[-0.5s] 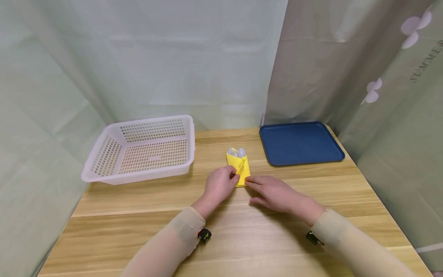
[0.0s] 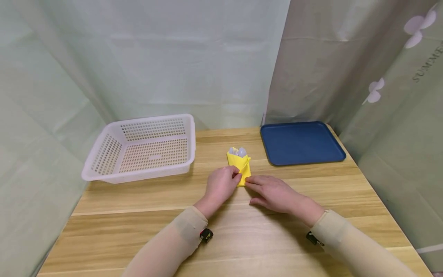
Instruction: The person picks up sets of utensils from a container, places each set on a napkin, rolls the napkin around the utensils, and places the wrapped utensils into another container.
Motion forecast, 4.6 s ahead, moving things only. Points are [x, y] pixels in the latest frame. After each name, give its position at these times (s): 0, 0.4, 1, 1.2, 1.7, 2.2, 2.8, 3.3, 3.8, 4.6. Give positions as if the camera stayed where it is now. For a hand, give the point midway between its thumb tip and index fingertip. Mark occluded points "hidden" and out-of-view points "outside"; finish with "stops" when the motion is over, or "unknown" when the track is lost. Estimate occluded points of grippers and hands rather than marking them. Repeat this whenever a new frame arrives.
left hand: [233, 176] [235, 176] [237, 181] [237, 183] [238, 186] [238, 187] [239, 187] [238, 189] [236, 191] [235, 192]
right hand: [240, 194] [240, 194] [241, 194] [241, 194] [243, 197] [249, 184] [247, 188] stops

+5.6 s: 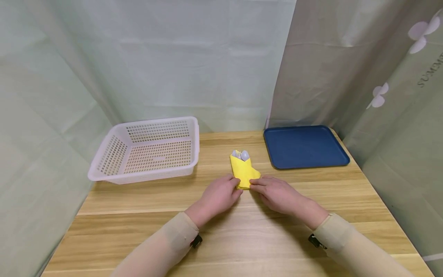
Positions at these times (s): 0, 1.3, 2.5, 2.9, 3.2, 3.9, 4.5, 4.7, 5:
left hand: [233, 188] [227, 177] [230, 180] [231, 180] [231, 181] [233, 181] stops

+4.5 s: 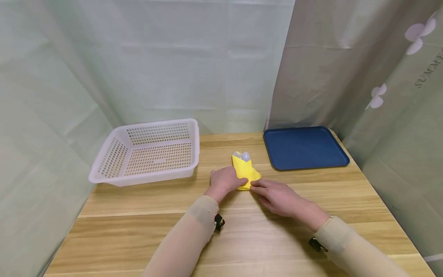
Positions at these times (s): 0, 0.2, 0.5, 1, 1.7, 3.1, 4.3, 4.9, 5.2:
yellow napkin bundle with utensils: [244, 171] [245, 170] [246, 170] [247, 169] [248, 169] [242, 160] [236, 157] stops
left hand: [234, 182] [234, 181] [234, 180] [235, 180] [236, 179] [236, 171] [234, 168] [232, 166] [232, 164]
right hand: [248, 194] [248, 194] [248, 195] [248, 195] [247, 195] [245, 188] [241, 182] [238, 176] [238, 173]

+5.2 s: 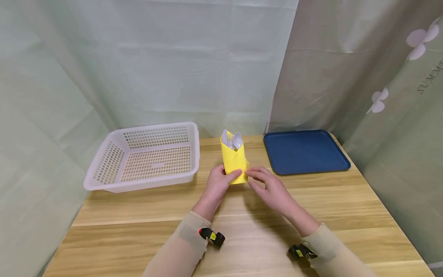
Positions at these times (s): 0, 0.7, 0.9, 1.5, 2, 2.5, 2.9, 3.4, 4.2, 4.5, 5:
right hand: [239, 178] [240, 172] [239, 170] [238, 167] [237, 168] [236, 170] [236, 171] [235, 170] [236, 173] stops

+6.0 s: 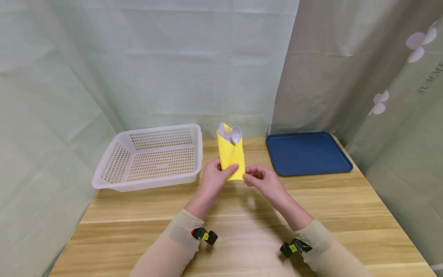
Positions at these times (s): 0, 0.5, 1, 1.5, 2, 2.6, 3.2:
yellow napkin bundle with utensils: [231, 153] [223, 150] [217, 149] [205, 146] [194, 144] [179, 140] hidden
left hand: [229, 163] [221, 162] [214, 161] [202, 160] [190, 157] [176, 151] unknown
right hand: [236, 175] [233, 177] [226, 179] [215, 181] [202, 183] [194, 181] unknown

